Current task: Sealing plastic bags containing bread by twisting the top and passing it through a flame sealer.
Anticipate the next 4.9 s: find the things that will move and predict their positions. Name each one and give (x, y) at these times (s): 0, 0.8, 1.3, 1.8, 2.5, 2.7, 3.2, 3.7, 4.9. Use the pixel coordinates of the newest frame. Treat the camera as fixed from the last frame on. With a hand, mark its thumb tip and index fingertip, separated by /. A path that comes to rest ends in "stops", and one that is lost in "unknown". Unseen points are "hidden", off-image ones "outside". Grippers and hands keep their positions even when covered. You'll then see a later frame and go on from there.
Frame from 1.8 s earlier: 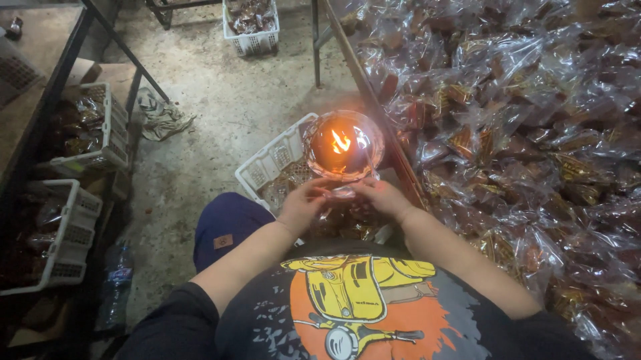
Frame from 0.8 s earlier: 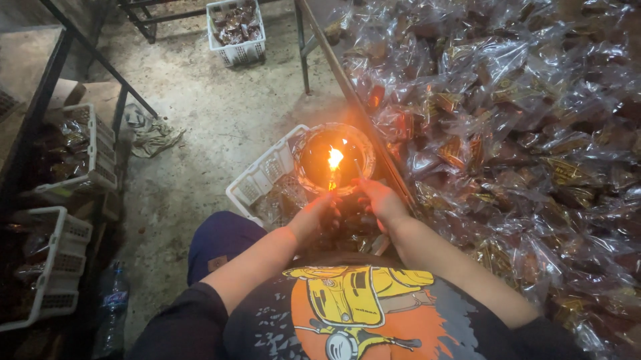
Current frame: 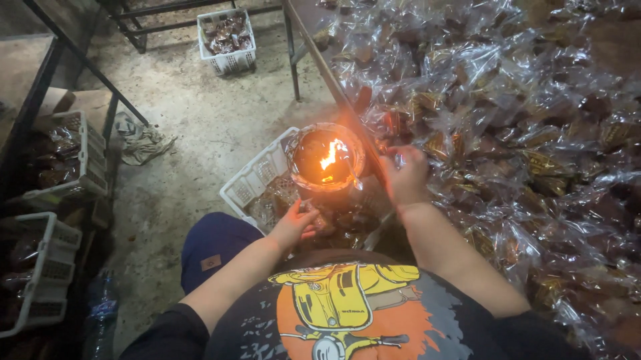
clear plastic bag of bread: hidden (413, 150) (332, 206) (325, 210) (349, 210) (338, 205) (342, 210) hidden hidden
left hand: (316, 211)/(299, 201) (321, 213)/(312, 197) (326, 207)/(319, 202) (306, 197)/(302, 201) (346, 217)/(344, 214) (328, 183)/(334, 196) (334, 219)/(329, 203) (323, 217)/(305, 200) (329, 228)/(322, 211)
right hand: (380, 160)/(390, 154) (394, 157)/(414, 140) (340, 189)/(345, 187) (335, 195)/(342, 196) (357, 175)/(357, 175) (358, 174)/(357, 171) (339, 187)/(339, 191) (383, 159)/(389, 151) (327, 208)/(336, 181)

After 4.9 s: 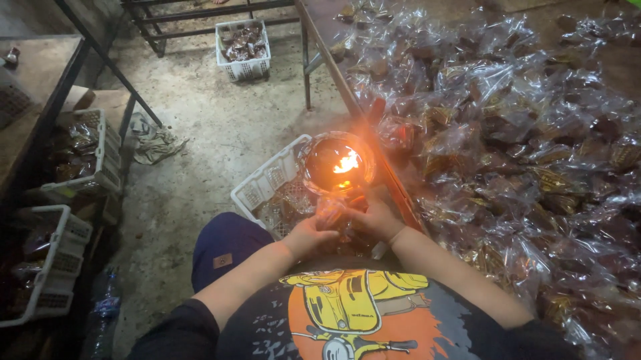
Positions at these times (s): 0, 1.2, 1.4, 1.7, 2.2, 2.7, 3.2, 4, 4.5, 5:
clear plastic bag of bread: (339, 212) (333, 218) (344, 228) (350, 228) (342, 211) (349, 211) (333, 227) hidden hidden hidden
clear plastic bag of bread: hidden hidden hidden hidden hidden hidden hidden (353, 204) (343, 208) (334, 215)
left hand: (338, 233)/(331, 217) (321, 210)/(317, 207) (348, 246)/(345, 216) (354, 243)/(349, 232) (336, 202)/(337, 206) (347, 219)/(338, 198) (332, 215)/(332, 221) (319, 202)/(333, 205) (329, 211)/(324, 201) (327, 214)/(324, 208)
right hand: (337, 213)/(347, 187) (338, 208)/(342, 212) (341, 211)/(345, 214) (338, 207)/(341, 199) (371, 180)/(368, 182) (351, 193)/(351, 194) (378, 178)/(382, 187) (336, 209)/(341, 201) (353, 196)/(365, 185) (342, 204)/(339, 200)

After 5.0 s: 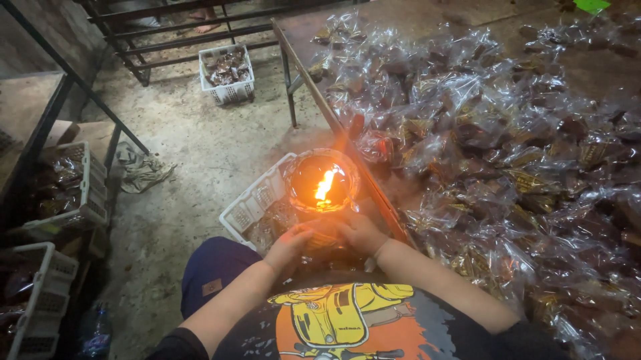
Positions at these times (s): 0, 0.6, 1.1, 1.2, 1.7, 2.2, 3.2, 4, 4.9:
clear plastic bag of bread: (322, 232) (319, 234) (335, 241) (337, 242) (332, 224) (328, 233) hidden hidden hidden
clear plastic bag of bread: hidden hidden hidden hidden hidden hidden (431, 164) (311, 233) (300, 250)
left hand: (316, 231)/(313, 226) (304, 224)/(303, 225) (353, 256)/(350, 239) (350, 254)/(335, 233) (330, 214)/(337, 224) (323, 232)/(313, 226) (310, 241)/(309, 240) (296, 246)/(294, 229) (294, 240)/(293, 241)
right hand: (329, 220)/(327, 217) (332, 224)/(340, 226) (324, 226)/(329, 221) (329, 222)/(332, 225) (353, 200)/(351, 207) (330, 226)/(330, 228) (425, 184)/(440, 169) (333, 215)/(336, 218) (304, 242)/(314, 236)

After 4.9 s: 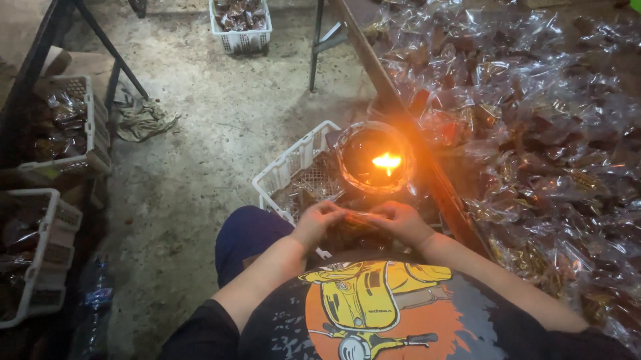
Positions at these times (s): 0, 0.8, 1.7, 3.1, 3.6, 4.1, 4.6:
clear plastic bag of bread: (355, 226) (356, 229) (353, 216) stops
left hand: (349, 215)/(345, 216) (359, 212)/(361, 209) (346, 223)/(349, 208) (344, 210)/(356, 202) (340, 213)/(343, 201) (343, 205)/(344, 204) (336, 205)/(341, 199)
right hand: (363, 219)/(368, 213) (351, 232)/(355, 231) (361, 214)/(363, 221) (354, 234)/(359, 197) (362, 206)/(365, 210) (365, 204)/(365, 202) (364, 211)/(366, 207)

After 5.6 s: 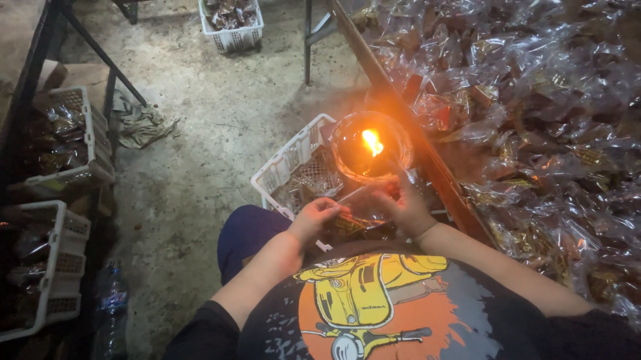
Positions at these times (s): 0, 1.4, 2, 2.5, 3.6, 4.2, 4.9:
clear plastic bag of bread: (361, 210) (361, 215) (351, 225) (380, 186) hidden hidden hidden
clear plastic bag of bread: hidden hidden hidden hidden (481, 191) (351, 219) (365, 216)
left hand: (344, 207)/(342, 208) (359, 234)/(357, 217) (352, 206)/(361, 205) (339, 203)/(347, 197) (340, 210)/(335, 203) (355, 224)/(356, 214) (345, 212)/(346, 211)
right hand: (369, 194)/(378, 173) (359, 197)/(362, 181) (349, 222)/(351, 224) (380, 171)/(383, 176) (471, 196)/(477, 188) (360, 230)/(361, 217) (368, 190)/(377, 195)

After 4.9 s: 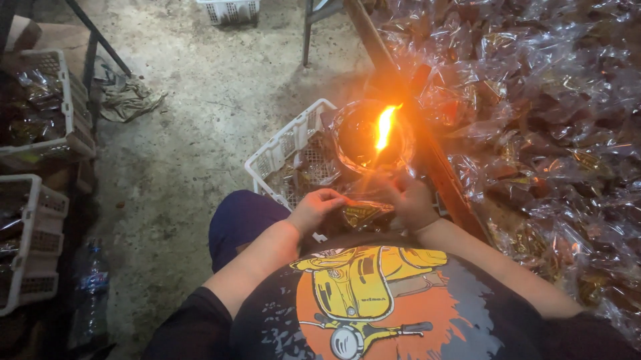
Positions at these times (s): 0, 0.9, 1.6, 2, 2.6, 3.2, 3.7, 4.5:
clear plastic bag of bread: (365, 208) (365, 206) (373, 190) (380, 190) hidden hidden hidden hidden
clear plastic bag of bread: hidden hidden hidden hidden hidden (477, 153) (359, 203) (357, 209)
left hand: (344, 202)/(345, 202) (357, 218)/(351, 205) (335, 188)/(335, 170) (351, 212)/(357, 214) (340, 205)/(331, 188) (347, 206)/(345, 193) (346, 206)/(342, 192) (343, 195)/(348, 192)
right hand: (371, 181)/(379, 187) (376, 173)/(376, 178) (385, 167)/(388, 170) (378, 163)/(388, 167) (425, 164)/(432, 158) (500, 153)/(498, 151) (392, 181)/(387, 191) (358, 200)/(365, 199)

